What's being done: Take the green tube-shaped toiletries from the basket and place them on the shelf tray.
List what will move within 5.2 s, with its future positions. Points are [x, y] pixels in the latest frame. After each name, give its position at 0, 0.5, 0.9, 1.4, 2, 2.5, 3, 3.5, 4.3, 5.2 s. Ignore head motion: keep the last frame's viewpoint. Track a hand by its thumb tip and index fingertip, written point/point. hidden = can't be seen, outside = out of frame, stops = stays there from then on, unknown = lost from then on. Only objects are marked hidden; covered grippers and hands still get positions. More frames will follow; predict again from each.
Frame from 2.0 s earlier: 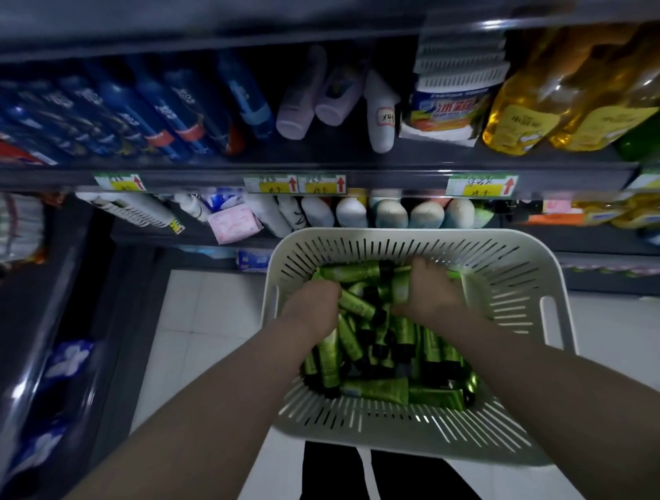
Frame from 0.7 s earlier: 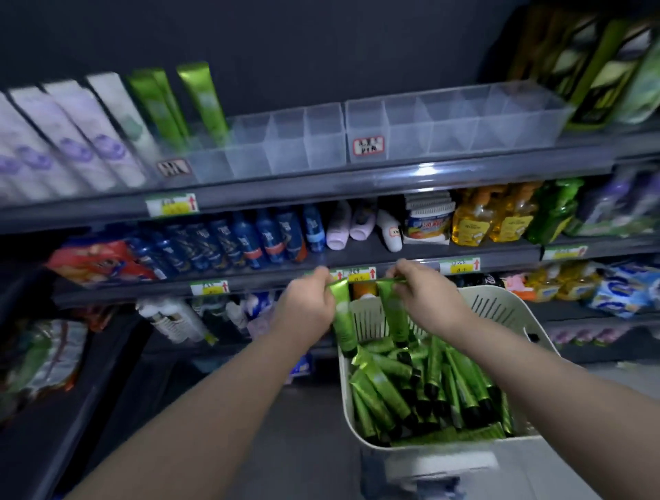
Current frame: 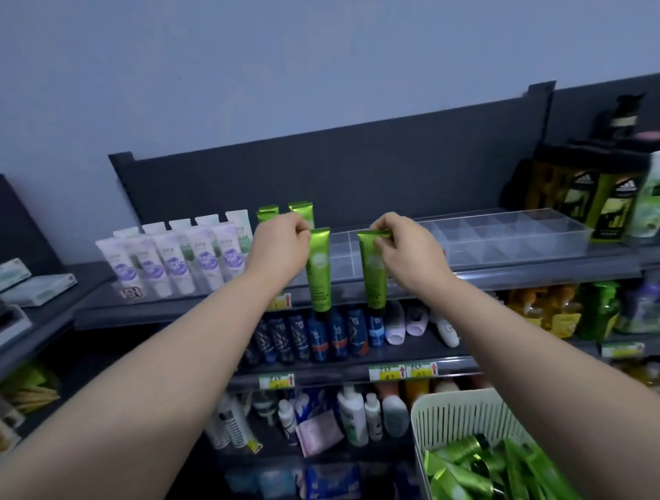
green tube with black cap: [320, 271] [338, 195] [335, 213] [326, 221] stops
green tube with black cap: [373, 269] [363, 202] [352, 207] [338, 210] [339, 231] stops
left hand: [299, 227]/[309, 230] [323, 164]/[331, 169] [324, 185]/[335, 188] [314, 196]/[325, 200] [316, 192]/[322, 189] [310, 190]/[313, 179] [326, 241]/[332, 231] [410, 354]/[417, 350] [478, 449]/[483, 450] [527, 461]/[526, 467]
right hand: [380, 236]/[372, 231] [367, 170]/[360, 167] [355, 177]/[349, 175] [342, 182]/[337, 179] [348, 206]/[338, 202] [337, 203]/[338, 194] [367, 249]/[370, 236] [476, 363]/[479, 351] [562, 458]/[542, 438] [582, 461]/[562, 438]

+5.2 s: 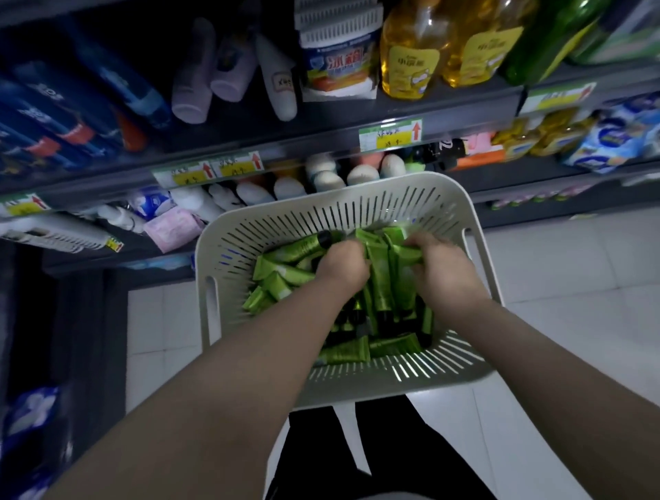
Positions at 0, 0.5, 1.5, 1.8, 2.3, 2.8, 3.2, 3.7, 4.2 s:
green tube with black cap: hidden [382, 270] [139, 255] outside hidden hidden hidden hidden hidden
green tube with black cap: [405, 273] [417, 264] [278, 241] [12, 190] hidden hidden hidden hidden outside
left hand: [363, 259]/[359, 266] [377, 263]/[358, 235] [118, 222]/[131, 194] unknown
right hand: [412, 268]/[404, 240] [434, 262]/[416, 231] [291, 247]/[242, 200] outside unknown

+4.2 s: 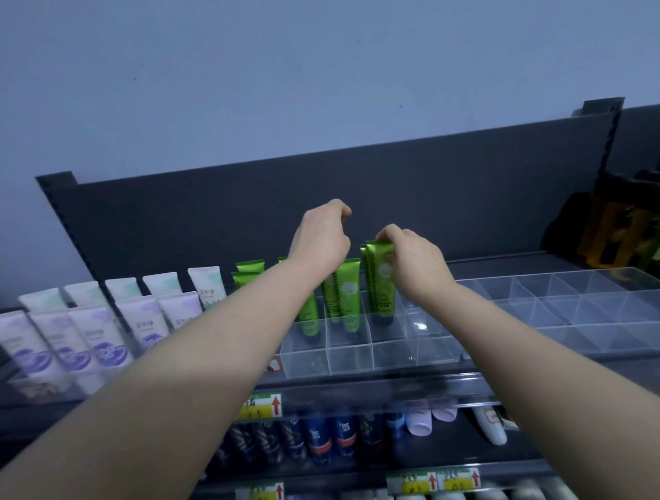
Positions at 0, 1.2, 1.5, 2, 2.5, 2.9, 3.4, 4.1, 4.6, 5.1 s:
green tube with black cap: [383, 280] [392, 289] stops
green tube with black cap: hidden hidden hidden hidden hidden hidden outside outside [477, 456] [442, 258]
green tube with black cap: hidden hidden hidden hidden hidden outside outside outside [589, 492] [529, 296]
left hand: [328, 232]/[345, 207] [437, 308]/[451, 285] [519, 461]/[516, 432] outside outside outside outside outside [479, 403]/[476, 388] [439, 213]/[443, 213]
right hand: [390, 260]/[380, 238] [499, 351]/[483, 318] [608, 488]/[584, 448] outside outside outside outside outside [613, 457]/[585, 431] [553, 241]/[534, 236]

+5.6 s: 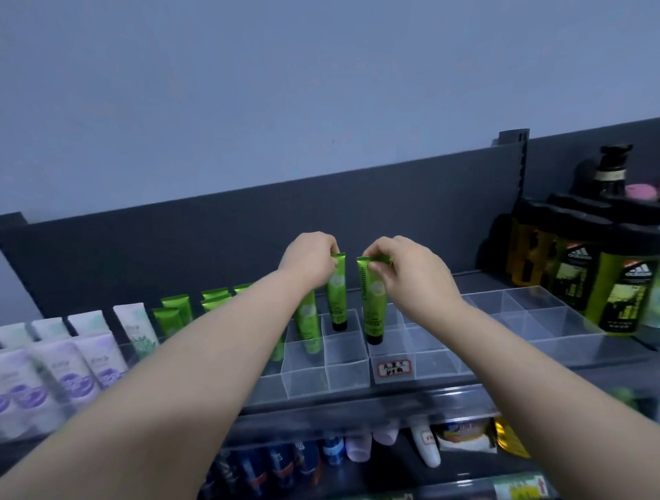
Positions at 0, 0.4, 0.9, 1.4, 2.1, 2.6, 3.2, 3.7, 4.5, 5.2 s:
green tube with black cap: [337, 292] [333, 303] [323, 293] stops
green tube with black cap: [373, 300] [363, 294] [337, 291] [337, 306] [338, 314] [335, 297] stops
left hand: [333, 256]/[335, 255] [324, 268]/[335, 266] [276, 279]/[294, 269] [276, 286]/[293, 274] [287, 296]/[302, 277] [361, 467]/[358, 434] outside outside outside outside
right hand: [373, 258]/[364, 255] [360, 254]/[354, 250] [332, 252]/[329, 248] [329, 273]/[326, 269] [340, 295]/[342, 271] [463, 487]/[453, 445] outside outside outside outside

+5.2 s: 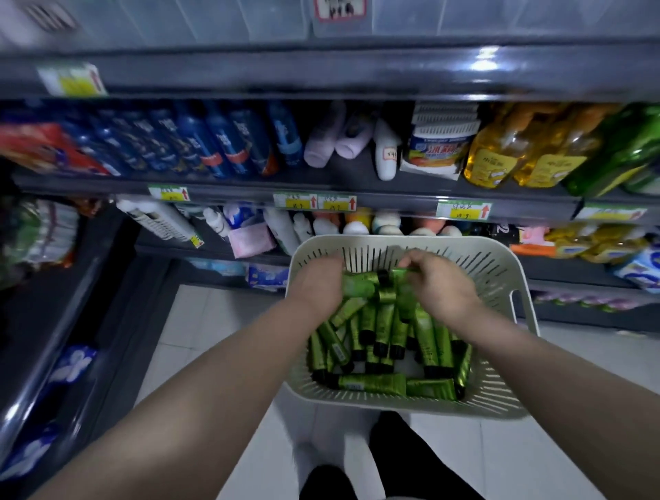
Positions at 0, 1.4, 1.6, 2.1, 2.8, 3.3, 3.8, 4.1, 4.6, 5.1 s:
green tube with black cap: [359, 287] outside outside outside outside stops
green tube with black cap: [404, 295] outside outside outside outside outside stops
left hand: [335, 276]/[340, 268] outside outside outside outside outside [216, 118]/[225, 91] [277, 264]/[287, 246] [359, 296]/[362, 290] [367, 303]/[373, 300]
right hand: [410, 275]/[398, 264] outside outside outside outside outside [345, 134]/[360, 97] [408, 274]/[416, 250] [455, 300]/[446, 279] [445, 314]/[442, 302]

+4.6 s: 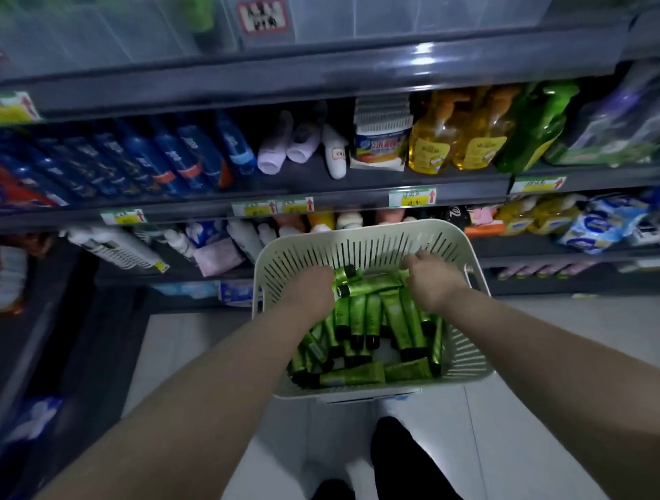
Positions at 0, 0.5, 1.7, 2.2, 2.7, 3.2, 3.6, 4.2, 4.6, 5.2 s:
green tube with black cap: hidden hidden [392, 324] [270, 257] outside outside outside outside stops
green tube with black cap: hidden hidden [416, 291] [347, 272] [182, 77] outside outside outside outside outside
left hand: [325, 290]/[328, 284] [336, 297]/[342, 294] [385, 319]/[380, 306] [246, 223]/[248, 214] outside outside outside outside outside outside
right hand: [416, 280]/[406, 262] [411, 297]/[408, 286] [430, 287]/[412, 266] [355, 246]/[339, 210] outside outside outside outside outside outside

